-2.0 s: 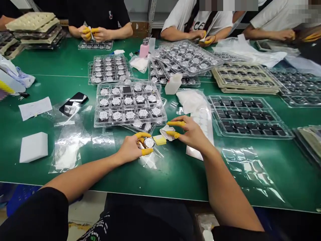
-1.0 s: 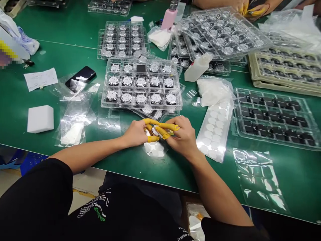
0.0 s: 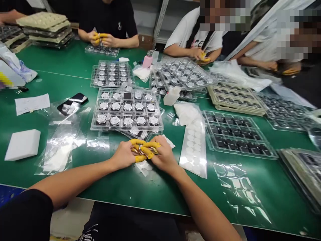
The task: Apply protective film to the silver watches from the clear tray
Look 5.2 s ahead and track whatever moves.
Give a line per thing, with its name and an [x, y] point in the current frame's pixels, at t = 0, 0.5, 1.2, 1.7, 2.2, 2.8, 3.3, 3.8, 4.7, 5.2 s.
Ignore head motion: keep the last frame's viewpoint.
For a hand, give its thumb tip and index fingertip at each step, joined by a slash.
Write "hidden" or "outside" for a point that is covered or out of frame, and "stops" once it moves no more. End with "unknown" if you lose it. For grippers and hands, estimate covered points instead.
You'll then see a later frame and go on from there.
silver watch with white patterned cover: [142, 150] [140, 147] [142, 149] [142, 146] [144, 144] [147, 153] [149, 154] [149, 153] [149, 157] [149, 157]
small white wiping cloth: [153, 150] hidden hidden hidden [156, 146] [156, 146] [159, 138] [164, 139] stops
left hand: [148, 157]/[146, 143] [147, 158]/[145, 142] [147, 158]/[146, 142] [147, 157]/[146, 142] [148, 154]/[145, 139] [148, 159]/[150, 148] [149, 162]/[151, 148] [148, 161]/[151, 149] [149, 163]/[152, 153] [149, 163]/[152, 153]
right hand: [148, 146]/[147, 147] [147, 147]/[146, 146] [147, 147]/[145, 147] [148, 146]/[146, 146] [156, 147]/[156, 137] [157, 150]/[156, 149] [158, 141]/[158, 142] [172, 135]/[185, 118] [166, 137]/[172, 126] [171, 134]/[178, 125]

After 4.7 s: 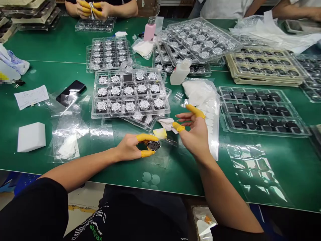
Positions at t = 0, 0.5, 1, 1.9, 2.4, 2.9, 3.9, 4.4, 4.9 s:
silver watch with white patterned cover: [153, 145] [153, 145] [153, 145] [154, 150] [153, 143] [149, 138] stops
left hand: [153, 151]/[156, 141] [153, 151]/[156, 141] [153, 151]/[156, 140] [152, 155]/[158, 147] [154, 153]/[156, 138] [153, 148]/[152, 133] stops
right hand: [170, 123]/[178, 111] [177, 120]/[185, 108] [172, 126]/[182, 108] [163, 135]/[162, 135] [167, 132]/[169, 134] [151, 137]/[152, 136] [150, 136]/[152, 137] [162, 126]/[162, 125] [155, 130]/[153, 139]

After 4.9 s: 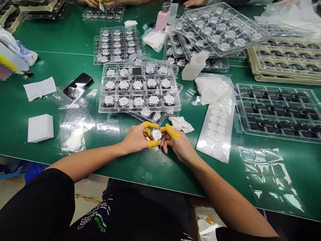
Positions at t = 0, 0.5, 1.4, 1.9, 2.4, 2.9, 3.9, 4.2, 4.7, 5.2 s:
small white wiping cloth: [182, 125] [182, 125] [182, 125] [182, 125] [182, 125] [182, 125] [182, 125] [178, 122] [197, 111] [197, 111]
small yellow and white pad: [167, 130] [167, 130] [167, 130] [167, 130] [167, 130] [167, 130] [167, 130] [167, 130] [170, 132] [171, 119]
right hand: [165, 126]/[161, 136] [157, 132]/[161, 141] [167, 121]/[162, 137] [154, 136]/[158, 135] [155, 136]/[158, 136] [160, 137]/[158, 135] [159, 137]/[156, 134] [174, 123]/[176, 120] [169, 134]/[164, 129] [176, 122]/[171, 123]

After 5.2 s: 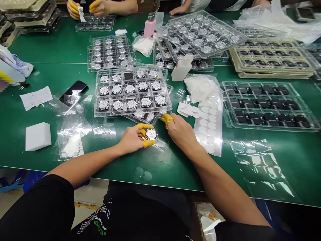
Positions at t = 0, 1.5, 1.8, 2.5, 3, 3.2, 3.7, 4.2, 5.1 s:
silver watch with white patterned cover: [151, 135] [150, 134] [149, 136] [151, 136] [127, 72] [128, 76] stops
silver watch with white patterned cover: [141, 74] [141, 74] [141, 74] [141, 74] [141, 74] [141, 74] [141, 74] [140, 74] [151, 136]
small yellow and white pad: [164, 119] [159, 137] [158, 138] [163, 132] [167, 129] stops
left hand: [155, 144]/[153, 129] [153, 144]/[152, 129] [153, 145]/[152, 131] [156, 145]/[156, 131] [157, 145]/[155, 137] [157, 145]/[156, 136] [157, 143]/[156, 136] [156, 144]/[155, 137] [154, 145]/[153, 132]
right hand: [170, 122]/[165, 123] [157, 138]/[162, 140] [156, 139]/[163, 140] [155, 135]/[158, 135] [129, 72]/[128, 70] [128, 74]/[129, 72] [142, 72]/[144, 71] [138, 71]/[140, 65] [163, 124]/[163, 120]

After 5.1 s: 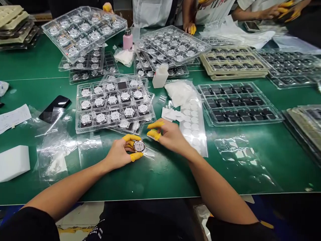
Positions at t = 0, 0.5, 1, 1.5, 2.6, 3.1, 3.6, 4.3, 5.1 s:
silver watch with white patterned cover: [139, 146] [140, 145] [138, 145] [140, 145] [123, 86] stops
silver watch with white patterned cover: [98, 90] [98, 90] [98, 90] [98, 90] [98, 90] [98, 90] [98, 90] [98, 91] [140, 146]
small white wiping cloth: [171, 114] [169, 118] [148, 144] [159, 137] [167, 138] [167, 138] [167, 138] [167, 138] [156, 136]
left hand: [143, 155]/[141, 142] [143, 155]/[140, 140] [143, 155]/[141, 140] [143, 154]/[140, 139] [146, 157]/[145, 148] [146, 156]/[146, 147] [146, 156]/[146, 148] [145, 157]/[146, 149] [144, 156]/[141, 141]
right hand: [149, 133]/[149, 129] [170, 116]/[169, 117] [144, 143]/[139, 146] [151, 135]/[150, 135] [120, 84]/[122, 83] unknown

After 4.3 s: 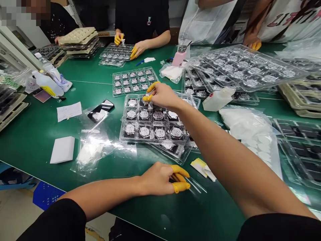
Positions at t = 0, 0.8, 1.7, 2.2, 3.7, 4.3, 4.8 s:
silver watch with white patterned cover: [145, 101] [181, 173] [180, 172] [181, 172] [182, 172] [182, 173] [181, 169]
small white wiping cloth: [210, 173] [198, 165] [189, 173] [194, 172] [210, 163] [200, 171] [207, 167]
left hand: [189, 191]/[189, 179] [188, 189]/[183, 168] [184, 186]/[182, 165] [186, 186]/[182, 164] [188, 186]/[183, 165] [188, 187]/[185, 166] [188, 186]/[183, 163]
right hand: [145, 101]/[149, 96] [203, 176]/[202, 165] [188, 176]/[181, 175] [191, 174]/[187, 172] [207, 170]/[204, 154] [202, 176]/[201, 174] [216, 183]/[214, 180]

